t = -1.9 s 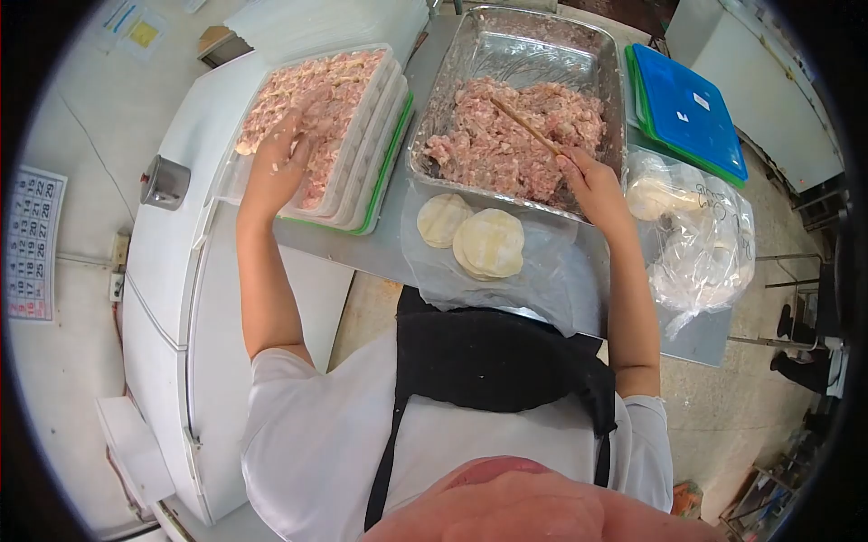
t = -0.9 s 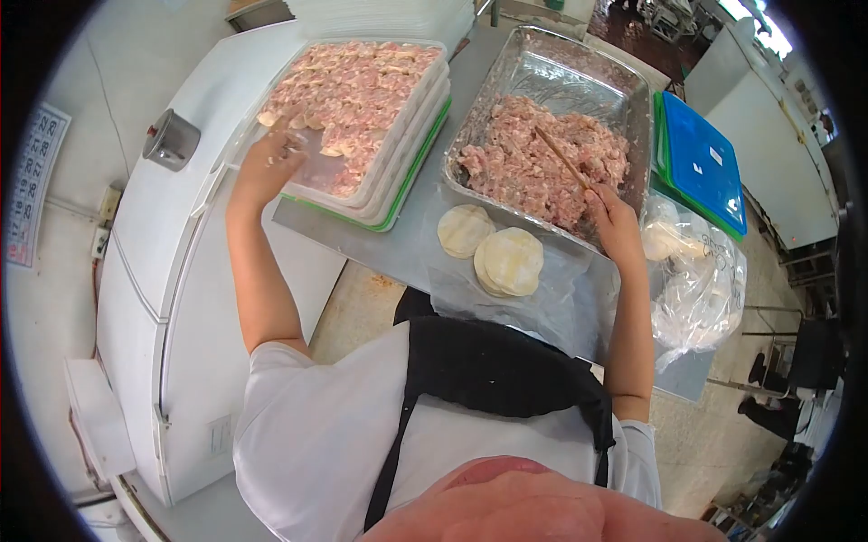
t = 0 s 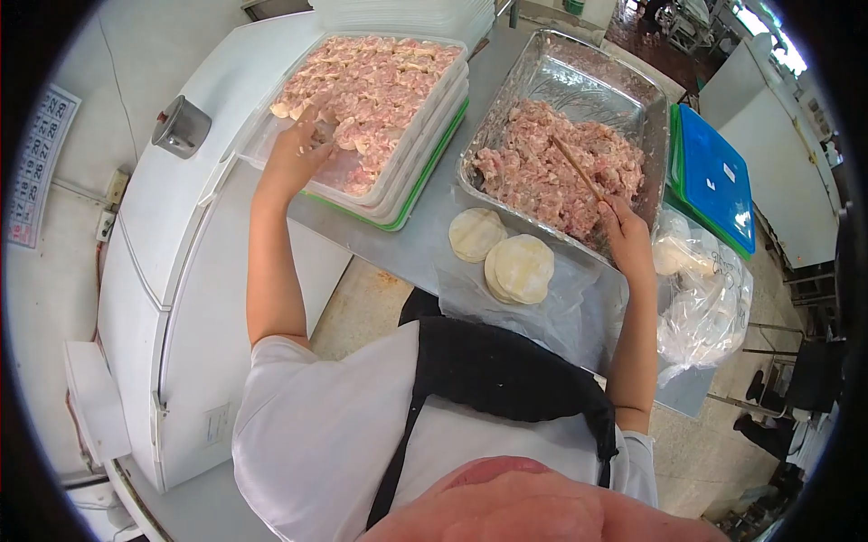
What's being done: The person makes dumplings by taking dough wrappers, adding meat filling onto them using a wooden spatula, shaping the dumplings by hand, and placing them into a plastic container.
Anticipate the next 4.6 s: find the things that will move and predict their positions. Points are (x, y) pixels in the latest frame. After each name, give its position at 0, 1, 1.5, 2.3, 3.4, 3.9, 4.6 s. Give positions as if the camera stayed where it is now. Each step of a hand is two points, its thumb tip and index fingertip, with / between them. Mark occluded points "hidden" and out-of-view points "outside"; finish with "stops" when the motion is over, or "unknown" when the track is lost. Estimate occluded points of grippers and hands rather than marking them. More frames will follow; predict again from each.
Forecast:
wooden spatula: (579, 169) (577, 169) (579, 169) (579, 169) (564, 227) (574, 226) (554, 208)
round dumpling wrapper: (523, 266) (523, 266) (523, 266) (523, 266) (531, 274) (546, 272) (471, 175)
left hand: (329, 144)/(329, 89) (279, 116)/(273, 80) (299, 117)/(295, 82) (317, 125)/(318, 82) (527, 282)/(543, 261) (544, 281)/(556, 271) (461, 154)/(473, 136)
right hand: (604, 203)/(604, 197) (602, 202)/(602, 196) (605, 200)/(604, 194) (605, 202)/(604, 196) (581, 230)/(596, 237) (591, 228)/(594, 230) (565, 214)/(579, 220)

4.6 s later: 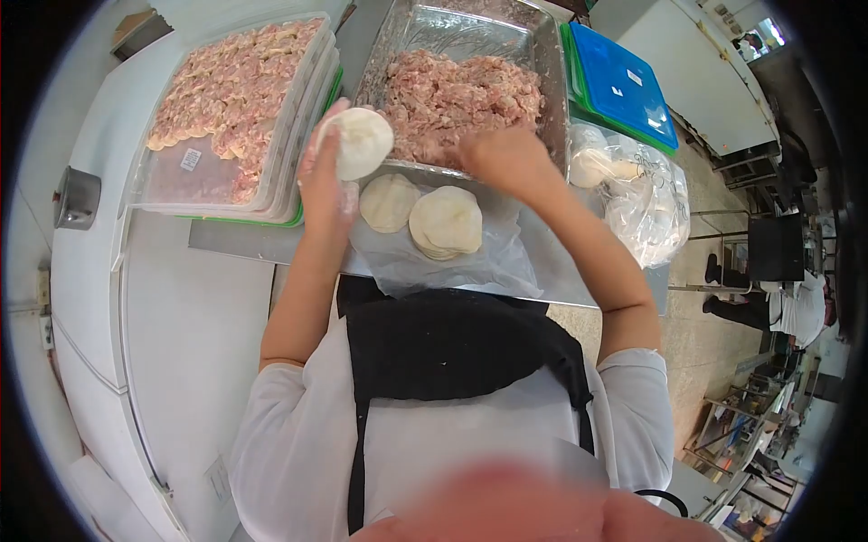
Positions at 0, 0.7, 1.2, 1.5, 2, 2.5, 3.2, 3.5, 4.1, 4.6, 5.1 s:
wooden spatula: (454, 150) (502, 115) (497, 103) (530, 111) (514, 112) (498, 120) (486, 105) (487, 122) (478, 127) (502, 104) (462, 100)
round dumpling wrapper: (358, 142) (440, 88) (444, 89) (460, 90) (443, 101) (435, 109) (418, 106) (423, 111) (427, 113) (175, 148) (201, 137)
left hand: (339, 124)/(349, 102) (395, 56)/(445, 64) (409, 35)/(452, 44) (486, 107)/(481, 69) (469, 114)/(457, 97) (458, 138)/(469, 90) (432, 118)/(425, 78) (446, 141)/(447, 90) (466, 143)/(457, 102) (184, 152)/(161, 124) (203, 149)/(187, 99)
right hand: (468, 153)/(485, 155) (528, 133)/(526, 107) (531, 137)/(529, 113) (559, 137)/(550, 125) (553, 148)/(554, 125) (534, 149)/(529, 131) (511, 124)/(511, 101) (535, 151)/(525, 136) (531, 160)/(524, 136) (526, 132)/(524, 119) (497, 117)/(495, 118)

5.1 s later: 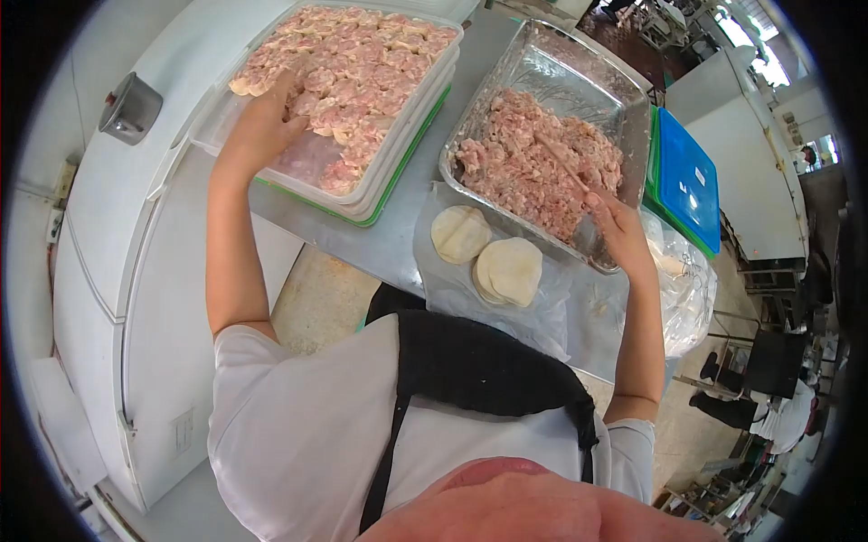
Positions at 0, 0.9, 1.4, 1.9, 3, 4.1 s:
wooden spatula: (564, 165) (532, 215) (554, 230) (514, 205) (562, 179) (592, 204)
round dumpling wrapper: (460, 233) (466, 223) (450, 215) (463, 229) (523, 142) (528, 162)
left hand: (299, 116)/(299, 56) (461, 243)/(460, 229) (444, 182)/(445, 185) (465, 238)/(475, 225) (493, 88)/(538, 112) (546, 185)/(546, 163)
right hand: (592, 194)/(586, 191) (549, 226)/(567, 230) (579, 240)/(587, 240) (534, 209)/(536, 208) (588, 211)/(588, 195) (615, 239)/(620, 213)

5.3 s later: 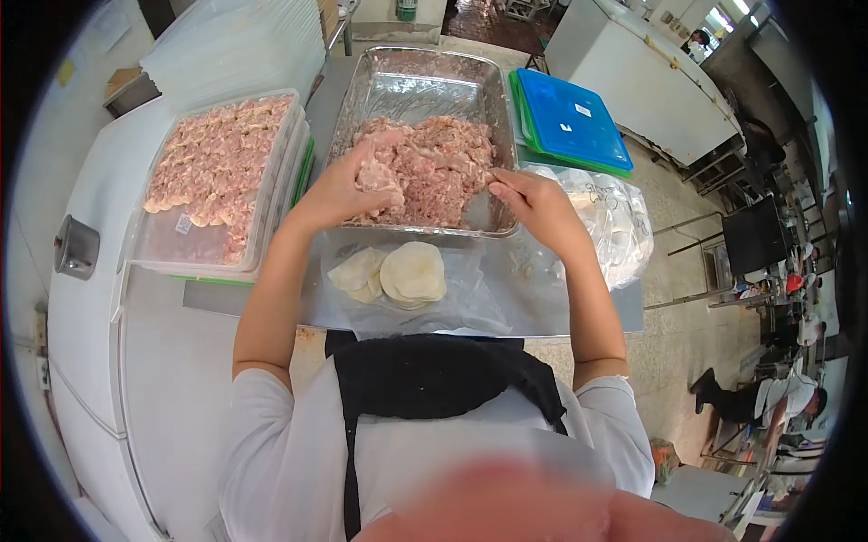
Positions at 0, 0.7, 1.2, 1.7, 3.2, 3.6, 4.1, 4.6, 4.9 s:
wooden spatula: (472, 168) (426, 190) (438, 166) (433, 161) (464, 223) (433, 148) (426, 172) (430, 160) (407, 183)
round dumpling wrapper: (378, 175) (387, 188) (160, 201) (179, 203) hidden hidden hidden hidden hidden
round dumpling wrapper: (414, 271) (414, 271) (414, 271) (414, 271) (390, 225) (413, 153) (374, 161) (384, 158) (381, 172)
left hand: (401, 185)/(394, 146) (415, 209)/(413, 176) (174, 207)/(155, 185) (187, 215)/(167, 172) (386, 208)/(391, 206) (374, 128)/(403, 122) (319, 128)/(371, 127) (398, 167)/(397, 131) (395, 192)/(400, 162)
right hand: (496, 188)/(491, 174) (479, 208)/(475, 184) (453, 183)/(450, 174) (451, 189)/(448, 182) (480, 221)/(486, 222) (451, 164)/(446, 157) (468, 187)/(461, 170) (476, 185)/(470, 178) (451, 196)/(446, 181)

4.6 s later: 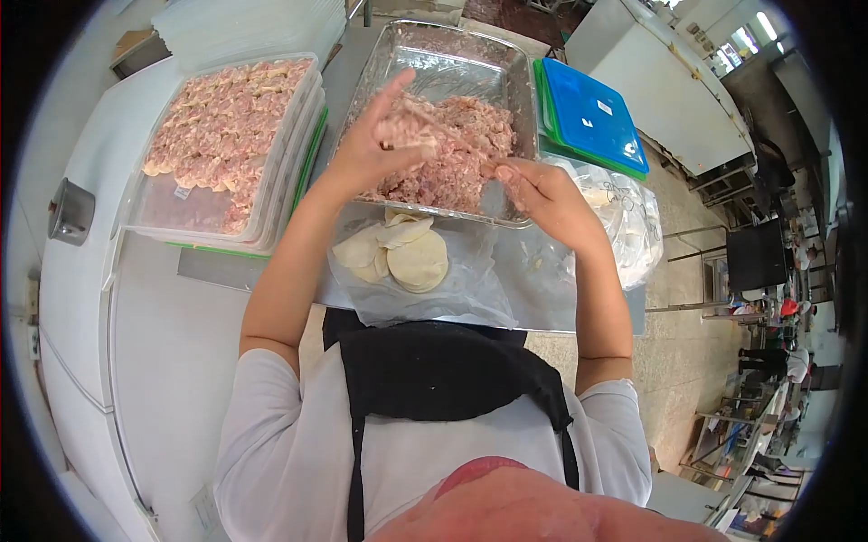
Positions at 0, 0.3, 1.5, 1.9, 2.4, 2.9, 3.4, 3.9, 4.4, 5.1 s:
wooden spatula: (458, 140) (430, 161) (456, 152) (444, 153) (478, 160) (482, 148) (473, 137) (473, 135) (427, 160) (404, 186)
round dumpling wrapper: (406, 133) (400, 147) (405, 132) (400, 149) (403, 149) (408, 149) (164, 151) (166, 169) hidden hidden
round dumpling wrapper: hidden hidden hidden hidden hidden hidden (405, 230) (405, 230) (415, 230) (371, 228)
left hand: (423, 143)/(424, 105) (416, 169)/(423, 138) (421, 145)/(414, 95) (414, 167)/(408, 150) (428, 165)/(428, 118) (433, 170)/(422, 126) (176, 169)/(165, 143) (170, 179)/(153, 145) (379, 239)/(386, 222) (358, 224)/(357, 212)
right hand: (505, 171)/(497, 163) (476, 179)/(471, 163) (487, 180)/(482, 186) (479, 175)/(479, 158) (516, 188)/(512, 175) (524, 187)/(520, 163) (484, 161)/(482, 153) (487, 162)/(486, 154) (462, 156)/(470, 151) (412, 182)/(427, 180)

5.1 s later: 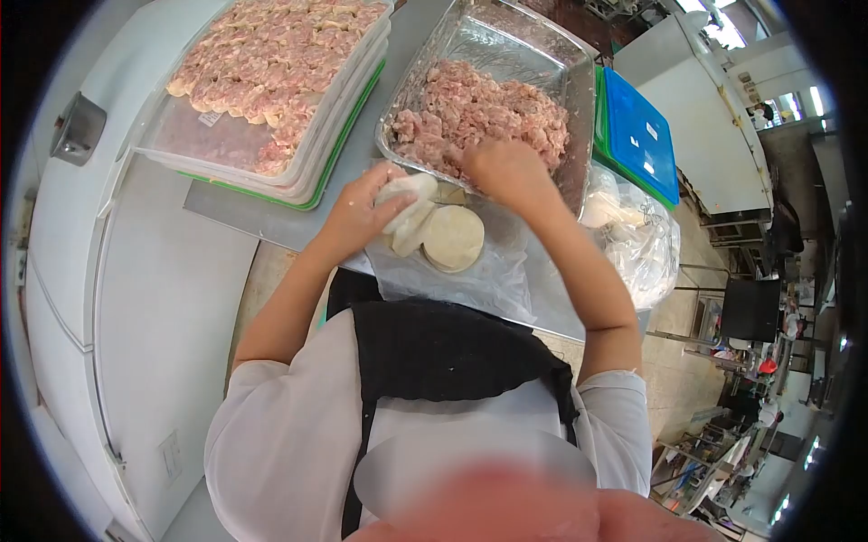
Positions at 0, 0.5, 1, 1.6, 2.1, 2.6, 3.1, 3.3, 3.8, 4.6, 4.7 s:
wooden spatula: (458, 160) (522, 115) (514, 132) (541, 127) (518, 111) (515, 166) (543, 165) (537, 156) (551, 126) (512, 145) (516, 148)
round dumpling wrapper: (406, 194) (432, 132) (460, 100) (458, 99) (443, 90) (472, 138) (459, 120) (469, 119) (457, 112) (173, 100) (176, 102)
left hand: (408, 190)/(407, 177) (415, 103)/(436, 98) (438, 55)/(466, 62) (431, 50)/(473, 65) (439, 40)/(464, 52) (496, 176)/(515, 144) (482, 147)/(497, 103) (498, 147)/(514, 112) (489, 144)/(485, 94) (173, 107)/(153, 72) (175, 104)/(153, 65)
right hand: (468, 159)/(483, 161) (538, 133)/(523, 139) (539, 167)/(538, 149) (555, 160)/(557, 141) (554, 147)/(548, 129) (552, 191)/(543, 177) (568, 191)/(566, 173) (572, 183)/(563, 165) (587, 170)/(585, 146) (541, 166)/(540, 157) (540, 164)/(542, 156)

